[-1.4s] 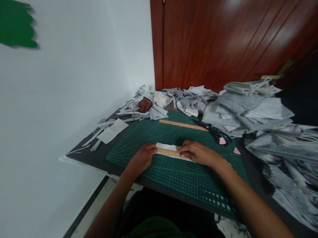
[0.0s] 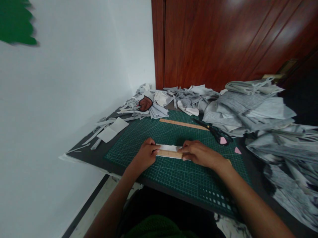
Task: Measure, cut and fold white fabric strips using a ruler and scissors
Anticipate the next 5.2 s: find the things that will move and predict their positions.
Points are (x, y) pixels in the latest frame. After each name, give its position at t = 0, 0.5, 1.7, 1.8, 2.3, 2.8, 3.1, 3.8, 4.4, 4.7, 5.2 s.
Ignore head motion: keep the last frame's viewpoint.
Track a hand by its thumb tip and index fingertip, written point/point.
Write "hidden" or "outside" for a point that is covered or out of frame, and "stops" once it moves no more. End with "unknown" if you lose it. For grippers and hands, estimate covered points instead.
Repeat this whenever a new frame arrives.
long wooden ruler: (178, 155) (178, 155) (178, 157) (178, 157) (178, 158) (179, 158) (188, 161) stops
pink tailor's chalk: (223, 141) (223, 141) (223, 141) (223, 141) (223, 141) (223, 141) (223, 141) hidden hidden (198, 130) hidden
left hand: (156, 150)/(162, 149) (174, 162)/(179, 153) (158, 154)/(165, 151) (156, 153)/(164, 150) (154, 151)/(162, 149) (172, 160)/(174, 150) (178, 166)/(179, 155) stops
right hand: (184, 157)/(179, 157) (183, 156)/(178, 157) (183, 161)/(180, 158) (184, 162)/(180, 159) (182, 163)/(179, 159) (182, 162)/(179, 158) (184, 160)/(179, 158) (200, 140)/(199, 143) (222, 137)/(222, 138) (199, 127)/(201, 129) (194, 128)/(194, 126)

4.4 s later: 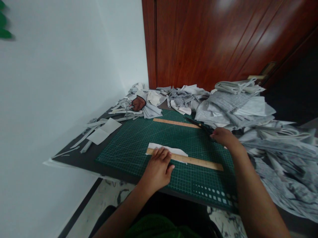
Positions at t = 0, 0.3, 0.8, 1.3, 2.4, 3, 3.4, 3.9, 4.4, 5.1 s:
short wooden ruler: (177, 123) (177, 123) (174, 123) (174, 132) (176, 130) stops
left hand: (172, 166)/(175, 157) (172, 167)/(173, 155) (172, 167)/(173, 155) (172, 168)/(173, 156) (174, 169)/(173, 156) (175, 170)/(173, 161) (173, 168)/(172, 161) (173, 171)/(171, 163) (177, 177)/(167, 161) (178, 178)/(167, 162)
right hand: (213, 135)/(213, 136) (191, 126)/(193, 128) (187, 127)/(187, 125) (186, 131)/(189, 132) (179, 161)/(180, 157) (179, 160)/(180, 157) (179, 160)/(179, 155) (177, 163)/(178, 157) (177, 163)/(177, 159) (178, 164)/(177, 160)

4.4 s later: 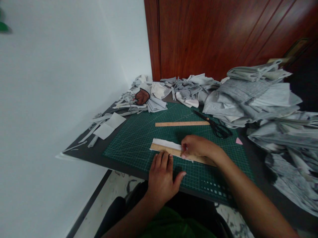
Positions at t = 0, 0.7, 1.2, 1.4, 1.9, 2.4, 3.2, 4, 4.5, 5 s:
left hand: (184, 172)/(173, 156) (184, 173)/(173, 156) (185, 173)/(173, 156) (185, 173)/(172, 155) (184, 173)/(172, 155) (185, 175)/(172, 156) (184, 172)/(169, 155) (174, 163)/(168, 154) (186, 171)/(179, 151) (186, 173)/(179, 150)
right hand: (184, 157)/(183, 153) (184, 158)/(184, 154) (184, 158)/(183, 154) (184, 157)/(184, 154) (184, 157)/(184, 154) (181, 158)/(181, 155) (180, 157)/(180, 154) (180, 158)/(179, 154) (179, 151)/(178, 153) (178, 148)/(178, 150)

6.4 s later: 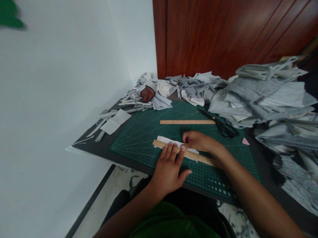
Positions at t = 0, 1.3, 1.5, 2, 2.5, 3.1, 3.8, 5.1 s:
pink tailor's chalk: hidden hidden hidden hidden (183, 143) (195, 148) (203, 149) (199, 152)
right hand: (182, 147)/(185, 145) (182, 146)/(184, 146) (182, 146)/(184, 146) (182, 146)/(185, 146) (181, 144)/(184, 145) (193, 151)/(194, 148) (203, 155)/(201, 152) (199, 157)/(201, 155)

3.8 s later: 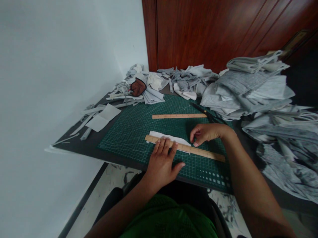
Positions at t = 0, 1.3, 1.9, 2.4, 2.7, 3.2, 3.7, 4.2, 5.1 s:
pink tailor's chalk: (194, 142) (191, 146) (190, 146) (179, 141) (180, 140) (180, 140) (181, 140) (183, 139) hidden
left hand: (183, 164)/(177, 143) (184, 164)/(177, 143) (184, 165)/(177, 143) (185, 165)/(177, 144) (185, 165)/(177, 143) (184, 165)/(177, 143) (172, 147)/(174, 148) (168, 143)/(170, 147) (168, 143)/(170, 148)
right hand: (195, 148)/(192, 145) (190, 150)/(193, 148) (189, 150)/(193, 147) (175, 148)/(179, 148) (179, 148)/(176, 145) (180, 148)/(176, 146) (179, 148)/(176, 145) (181, 141)/(177, 136) (192, 157)/(184, 153)

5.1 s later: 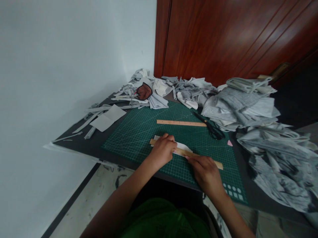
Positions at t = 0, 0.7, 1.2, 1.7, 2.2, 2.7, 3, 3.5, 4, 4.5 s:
right hand: (195, 163)/(187, 159) (193, 161)/(184, 158) (188, 158)/(181, 156) (188, 159)/(181, 157) (197, 160)/(189, 159) (182, 156)/(174, 152) (179, 156)/(172, 152) (198, 161)/(190, 160) (186, 157)/(180, 155) (185, 158)/(179, 154)

